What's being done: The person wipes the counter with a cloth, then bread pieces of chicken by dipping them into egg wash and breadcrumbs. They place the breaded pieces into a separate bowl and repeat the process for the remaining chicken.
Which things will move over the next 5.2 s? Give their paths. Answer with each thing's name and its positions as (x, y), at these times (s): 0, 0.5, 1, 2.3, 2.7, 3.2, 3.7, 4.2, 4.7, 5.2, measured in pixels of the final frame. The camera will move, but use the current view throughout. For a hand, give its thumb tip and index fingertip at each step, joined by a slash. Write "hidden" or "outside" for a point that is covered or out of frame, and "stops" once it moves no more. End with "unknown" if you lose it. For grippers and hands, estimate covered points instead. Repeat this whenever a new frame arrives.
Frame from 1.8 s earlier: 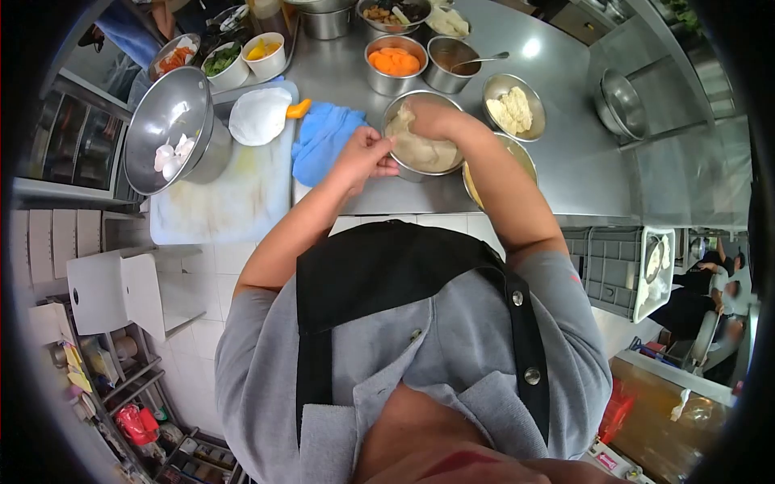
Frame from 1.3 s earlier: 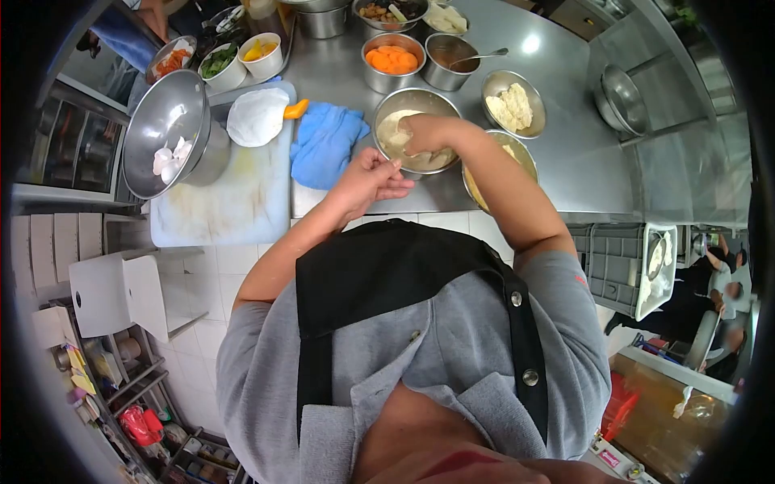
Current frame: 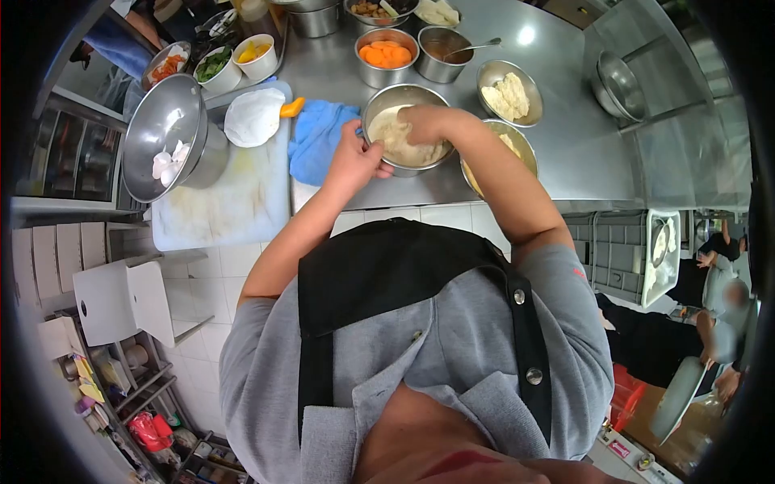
breaded chicken piece: (409, 140) (398, 137) (393, 142) (393, 143) (402, 138) (400, 134) (391, 132) (399, 131) (409, 128) (400, 135)
left hand: (384, 141)/(362, 126) (321, 130)/(316, 131) (325, 128)/(320, 126) (380, 132)/(365, 128) (381, 134)/(364, 128) (379, 136)/(363, 129) (381, 137)/(362, 130) (383, 137)/(365, 131) (351, 129)/(344, 129) (384, 143)/(363, 133)
right hand: (415, 136)/(402, 119) (395, 137)/(384, 123) (407, 150)/(398, 129) (408, 148)/(399, 127) (414, 145)/(407, 125) (397, 129)/(392, 128) (402, 142)/(399, 131) (414, 144)/(406, 122) (400, 117)/(396, 117) (402, 124)/(398, 123)

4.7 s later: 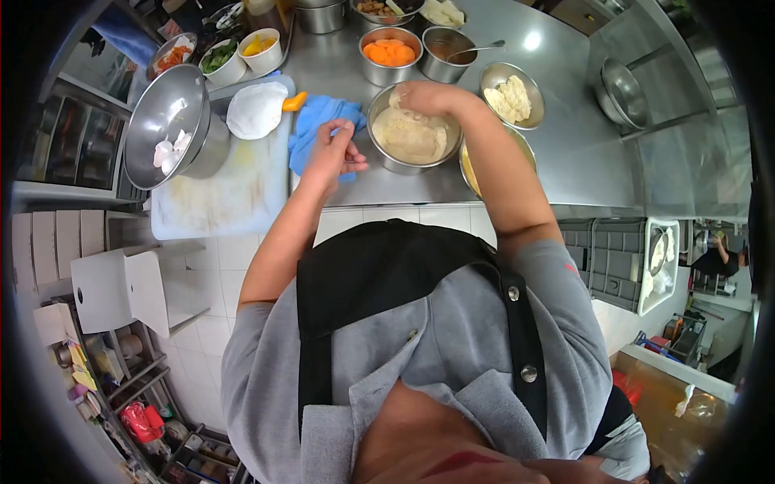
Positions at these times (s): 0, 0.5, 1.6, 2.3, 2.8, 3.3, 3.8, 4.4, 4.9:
breaded chicken piece: (409, 126) (400, 132) (400, 122) (400, 126) (405, 133) (411, 138) (425, 130) (436, 135) (509, 100)
left hand: (351, 125)/(345, 124) (384, 139)/(364, 129) (389, 141)/(368, 125) (388, 141)/(368, 125) (389, 139)/(367, 122) (391, 142)/(368, 125) (384, 141)/(367, 128) (335, 132)/(332, 120) (330, 138)/(326, 130)
right hand: (400, 115)/(398, 115) (403, 122)/(399, 121) (419, 130)/(410, 113) (403, 117)/(394, 105) (407, 129)/(400, 122) (415, 146)/(416, 122) (423, 125)/(417, 101) (432, 127)/(421, 108) (510, 88)/(514, 77)

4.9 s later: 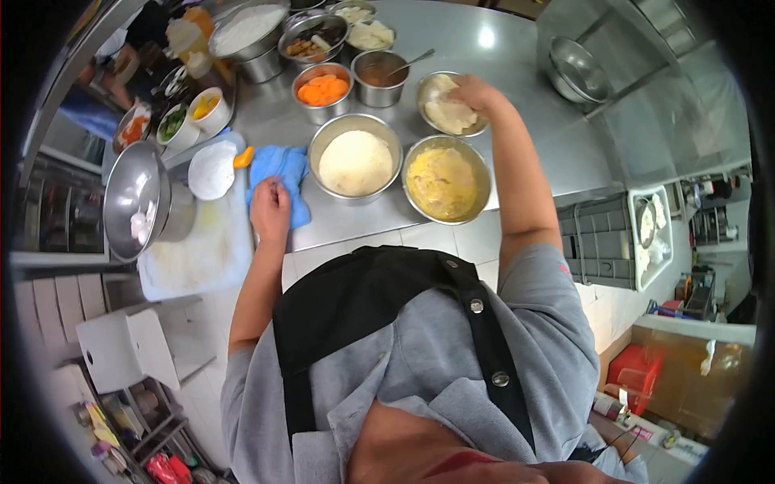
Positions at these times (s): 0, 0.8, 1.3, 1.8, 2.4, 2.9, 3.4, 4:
clump of breadcrumbs: hidden hidden (363, 152) (130, 156) (148, 206) stops
left hand: (280, 187)/(275, 180) (286, 194)/(283, 190) (215, 230)/(213, 227) (214, 234)/(211, 231) (212, 236)/(209, 234) (214, 238)/(212, 234) (223, 231)/(221, 230) (268, 198)/(270, 193)
right hand: (447, 97)/(451, 84) (350, 189)/(338, 169) (361, 161)/(351, 146) (127, 144)/(123, 149) (137, 191)/(134, 188) (137, 194)/(137, 189) (111, 167)/(109, 175) (448, 181)/(444, 165)

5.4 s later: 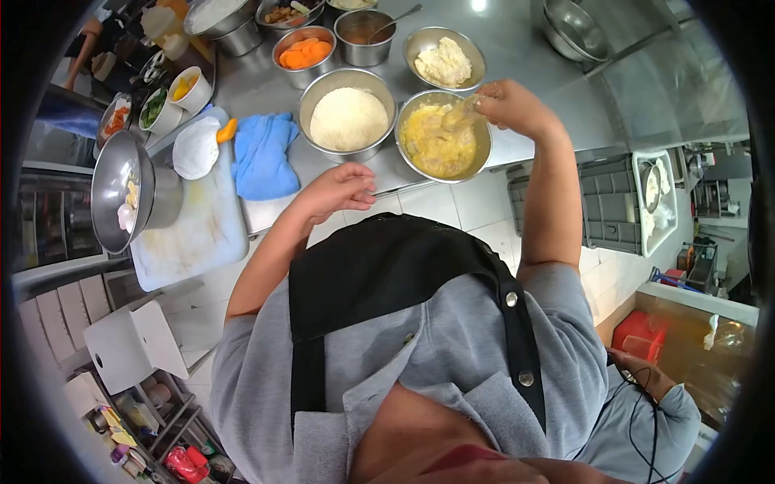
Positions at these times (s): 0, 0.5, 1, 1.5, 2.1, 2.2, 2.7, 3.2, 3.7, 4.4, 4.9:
egg-coated chicken piece: (460, 116) (378, 64) (332, 129) (340, 134) (337, 128) (336, 128) (341, 128) (338, 122) (341, 120) (344, 124) (346, 118)
left hand: (369, 179)/(372, 177) (293, 159)/(298, 156) (276, 153)/(279, 149) (261, 154)/(260, 151) stops
right hand: (476, 107)/(476, 105) (394, 54)/(396, 50) (354, 94)/(349, 91) (340, 123)/(342, 115) (344, 124)/(335, 105) (346, 114)/(335, 94) (369, 137)/(356, 113) (332, 117)/(328, 100) (335, 119)/(334, 105) (342, 131)/(345, 110) (329, 111)/(332, 113)

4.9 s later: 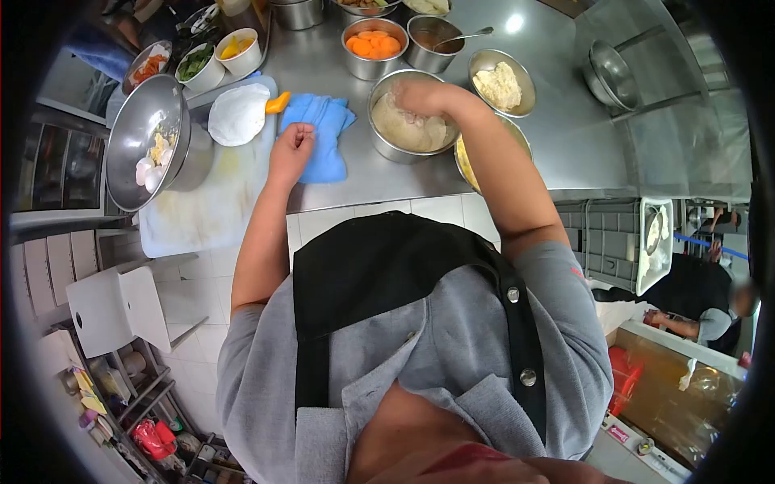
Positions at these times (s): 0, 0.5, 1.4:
right hand: (397, 108)/(394, 110) (399, 125)/(403, 111) (403, 121)/(402, 124)

